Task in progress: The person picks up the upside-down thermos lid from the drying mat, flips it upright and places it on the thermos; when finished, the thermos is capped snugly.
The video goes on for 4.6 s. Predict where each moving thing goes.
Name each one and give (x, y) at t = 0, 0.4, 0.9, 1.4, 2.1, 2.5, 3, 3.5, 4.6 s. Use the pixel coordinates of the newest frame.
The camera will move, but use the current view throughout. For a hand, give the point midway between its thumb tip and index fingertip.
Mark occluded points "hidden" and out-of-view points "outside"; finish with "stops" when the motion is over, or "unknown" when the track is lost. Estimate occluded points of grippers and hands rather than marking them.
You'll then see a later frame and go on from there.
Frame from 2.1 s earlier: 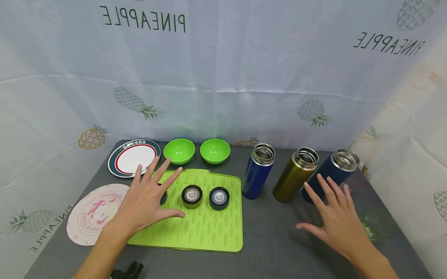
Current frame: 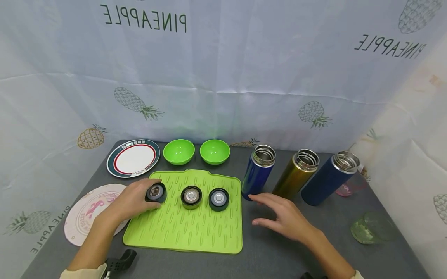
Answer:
blue thermos lid: (156, 193) (166, 184) (190, 180) (209, 184) (214, 187) (217, 185) stops
left hand: (158, 195) (169, 185) (192, 182) (210, 187) (217, 191) (215, 190) (213, 183) stops
right hand: (252, 213) (245, 209) (231, 204) (221, 192) (220, 192) (223, 190) (224, 191) (223, 192) (225, 187)

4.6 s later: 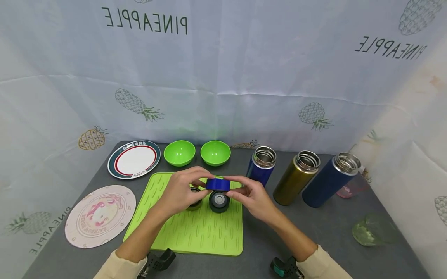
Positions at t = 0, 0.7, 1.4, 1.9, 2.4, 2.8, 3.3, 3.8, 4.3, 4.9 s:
blue thermos lid: (219, 184) (219, 185) (218, 186) (216, 184) (221, 172) (225, 164) (227, 165) (229, 162) (233, 153) (236, 153)
glossy blue thermos: (259, 173) (259, 173) (259, 173) (259, 173) (259, 173) (259, 173) (259, 175) (258, 175) (253, 175) (250, 174)
left hand: (211, 186) (214, 187) (220, 193) (218, 192) (223, 178) (227, 170) (228, 171) (231, 167) (235, 158) (238, 156)
right hand: (226, 189) (226, 190) (225, 193) (229, 194) (265, 174) (271, 170) (264, 172) (260, 173) (254, 170) (248, 170)

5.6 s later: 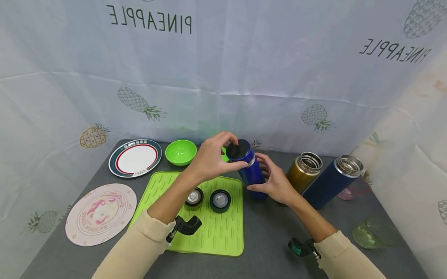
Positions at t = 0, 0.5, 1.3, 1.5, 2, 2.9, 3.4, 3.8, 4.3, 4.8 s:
blue thermos lid: (240, 152) (242, 153) (242, 157) (241, 157) (240, 158) (240, 158) (239, 161) stops
left hand: (242, 156) (243, 157) (243, 161) (243, 160) (243, 163) (246, 161) (244, 165) stops

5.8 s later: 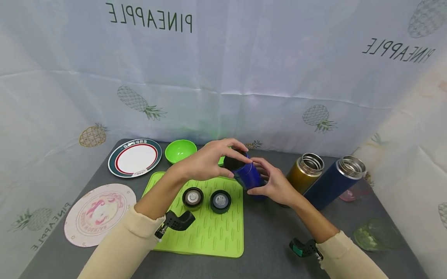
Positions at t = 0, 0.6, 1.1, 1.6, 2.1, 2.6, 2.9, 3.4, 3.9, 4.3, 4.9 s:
blue thermos lid: (237, 164) (237, 164) (238, 161) (239, 163) (241, 165) (237, 163) (234, 164) (235, 167) (241, 159) (255, 152) (265, 154)
left hand: (243, 170) (245, 169) (244, 165) (246, 168) (247, 171) (245, 171) (243, 174) (240, 182) (244, 168) (228, 158) (193, 173)
right hand: (248, 176) (248, 177) (248, 176) (249, 177) (249, 177) (247, 178) (247, 178) (247, 179) (249, 175) (255, 171) (260, 173)

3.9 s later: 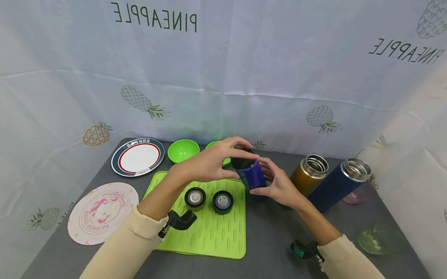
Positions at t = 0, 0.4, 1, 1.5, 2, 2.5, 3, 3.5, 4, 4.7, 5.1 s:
blue thermos lid: (244, 160) (258, 153) (268, 155) (273, 156) stops
glossy blue thermos: (254, 180) (257, 176) (261, 178) (264, 176) stops
gold thermos lid: (195, 198) (195, 198) (195, 198) (195, 198) (195, 198) (195, 198) (195, 192) (200, 183) (208, 181) (227, 191) (229, 190)
left hand: (248, 169) (232, 159) (196, 173) (191, 189) (194, 199) (195, 201) (195, 195) (201, 185) (209, 183) (229, 193) (231, 193)
right hand: (252, 176) (259, 172) (263, 174) (266, 174) (266, 174) (266, 174) (273, 174) (289, 175) (276, 186) (242, 195) (239, 195)

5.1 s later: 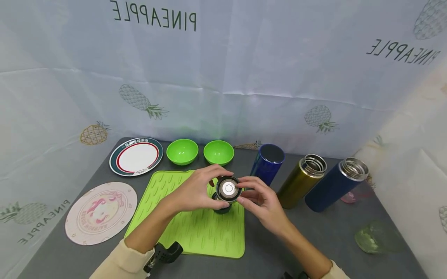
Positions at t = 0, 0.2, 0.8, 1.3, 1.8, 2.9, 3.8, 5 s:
right hand: (238, 194) (238, 194) (242, 194) (243, 197) (248, 198) (243, 191) (244, 197) (261, 196)

